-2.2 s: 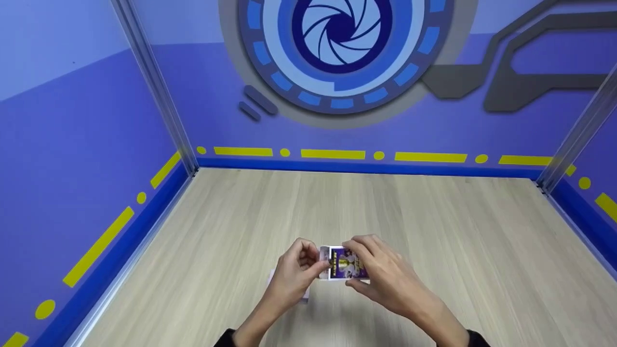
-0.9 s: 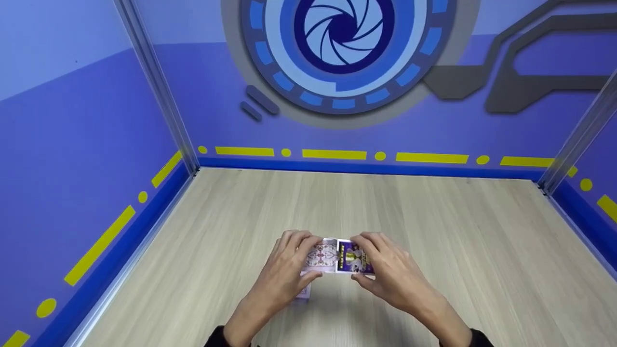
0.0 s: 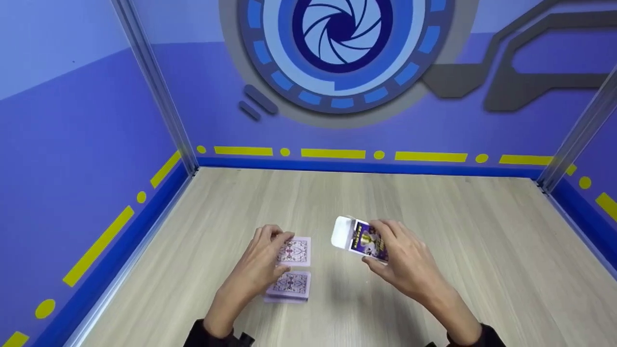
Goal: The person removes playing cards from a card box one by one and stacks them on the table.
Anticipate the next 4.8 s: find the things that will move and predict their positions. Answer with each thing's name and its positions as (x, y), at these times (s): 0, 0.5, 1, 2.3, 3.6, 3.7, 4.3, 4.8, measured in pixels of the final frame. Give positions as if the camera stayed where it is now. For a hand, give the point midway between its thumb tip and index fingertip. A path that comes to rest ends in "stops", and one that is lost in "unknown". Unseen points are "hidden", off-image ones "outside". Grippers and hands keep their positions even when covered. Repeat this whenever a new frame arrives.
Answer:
purple card box: (368, 241) (369, 240) (367, 242) (366, 242) (352, 254) (351, 257) (346, 265) (346, 265)
pink-backed playing card: (290, 251) (293, 271) (293, 279) (293, 283) (298, 288) stops
left hand: (295, 254) (296, 274) (295, 284) (294, 289) (324, 258) (324, 258) (326, 265) (325, 266)
right hand: (369, 246) (370, 246) (369, 247) (367, 246) (354, 260) (353, 262) (345, 268) (346, 269)

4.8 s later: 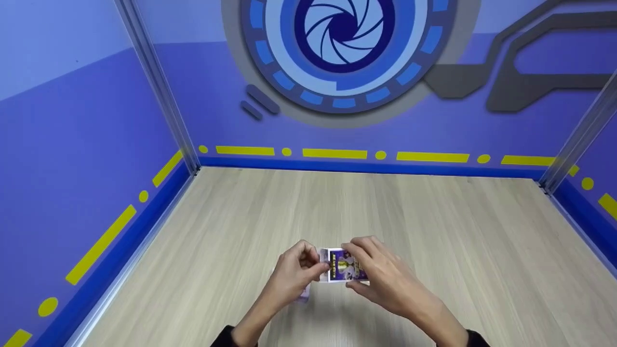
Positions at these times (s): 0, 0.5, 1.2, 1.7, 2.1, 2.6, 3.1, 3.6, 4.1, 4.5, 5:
purple card box: (347, 265) (354, 258) (353, 259) (360, 250) (365, 244) (366, 242) (365, 244) stops
pink-backed playing card: (324, 264) (319, 257) (319, 259) (306, 249) (297, 248) (292, 258) (291, 270) (292, 279) stops
left hand: (326, 266) (320, 255) (328, 269) (313, 252) (302, 252) (297, 261) (293, 272) (295, 280) (296, 285) (301, 289) (301, 289)
right hand: (347, 269) (354, 262) (352, 264) (361, 254) stops

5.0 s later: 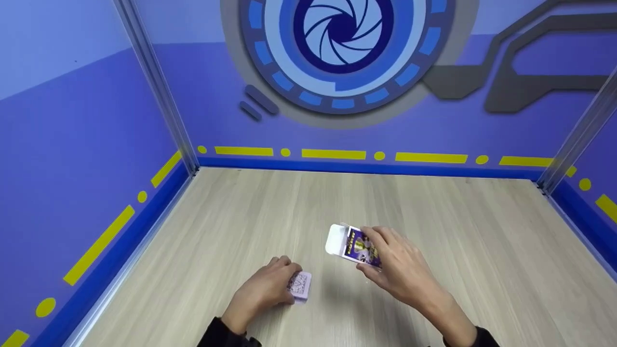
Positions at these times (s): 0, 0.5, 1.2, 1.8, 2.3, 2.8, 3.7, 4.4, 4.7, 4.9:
purple card box: (361, 247) (361, 249) (352, 261) (346, 265) (349, 261) (351, 260) (360, 249) (365, 244) stops
pink-backed playing card: hidden hidden hidden hidden (319, 260) (314, 259) (299, 249) (286, 256) (286, 261) (289, 266)
left hand: (300, 289) (306, 259) (326, 258) (329, 263) (321, 255) (325, 258) (305, 251) (292, 258) (292, 261) (293, 267)
right hand: (363, 251) (362, 254) (353, 265) (345, 270) (348, 266) (351, 265) (361, 254) (366, 249) stops

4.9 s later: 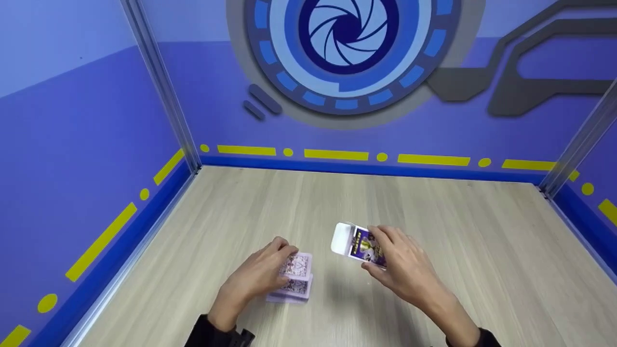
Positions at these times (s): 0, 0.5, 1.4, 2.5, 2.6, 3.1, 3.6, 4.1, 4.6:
purple card box: (367, 246) (366, 247) (364, 248) (364, 250) (364, 250) (358, 257) (352, 262) (349, 266) (354, 260)
pink-backed playing card: (293, 265) (295, 277) (294, 282) (295, 282) (298, 285) stops
left hand: (295, 267) (295, 279) (296, 287) (298, 286) (300, 281) (325, 257) (330, 259) (330, 269) (323, 255)
right hand: (368, 250) (368, 252) (366, 253) (365, 255) (365, 255) (360, 262) (352, 268) (348, 271) (354, 265)

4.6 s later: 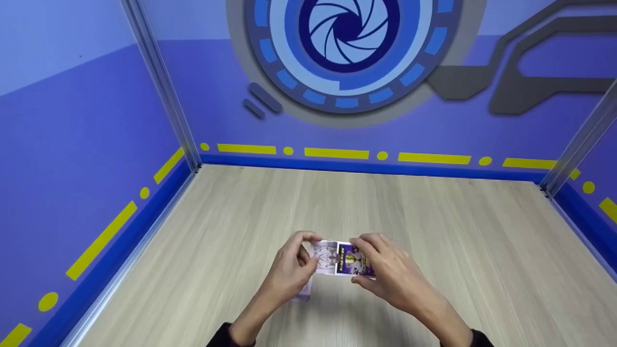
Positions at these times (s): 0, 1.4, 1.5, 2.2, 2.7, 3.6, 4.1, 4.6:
purple card box: (355, 259) (368, 245) (368, 245) (369, 244) (368, 245) (368, 246) (368, 246) (360, 253)
pink-backed playing card: (323, 257) (300, 249) (299, 252) (296, 267) (296, 279) (296, 280) (300, 284) (300, 284)
left hand: (323, 254) (306, 253) (305, 255) (298, 271) (297, 282) (296, 285) (303, 245) (320, 255)
right hand: (354, 264) (369, 251) (370, 250) (371, 249) (370, 251) (369, 252) (369, 251) (361, 259)

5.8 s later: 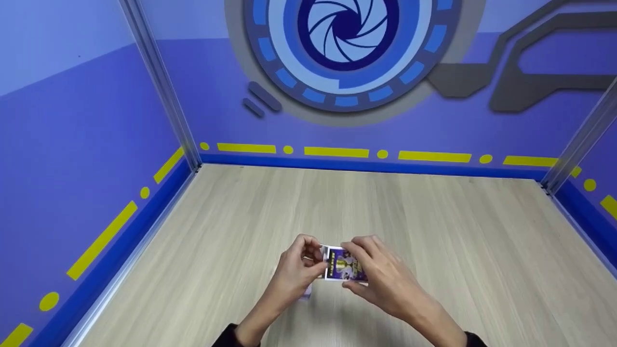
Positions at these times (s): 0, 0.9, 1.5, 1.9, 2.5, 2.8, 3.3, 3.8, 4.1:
purple card box: (346, 264) (354, 256) (365, 247) (373, 242) stops
pink-backed playing card: (321, 262) (317, 254) (305, 246) (297, 249) (295, 265) (295, 273) (296, 277) stops
left hand: (328, 258) (327, 258) (309, 249) (302, 252) (298, 269) (298, 276) (299, 281) (297, 284) (308, 285)
right hand: (346, 269) (354, 262) (365, 252) (373, 247) stops

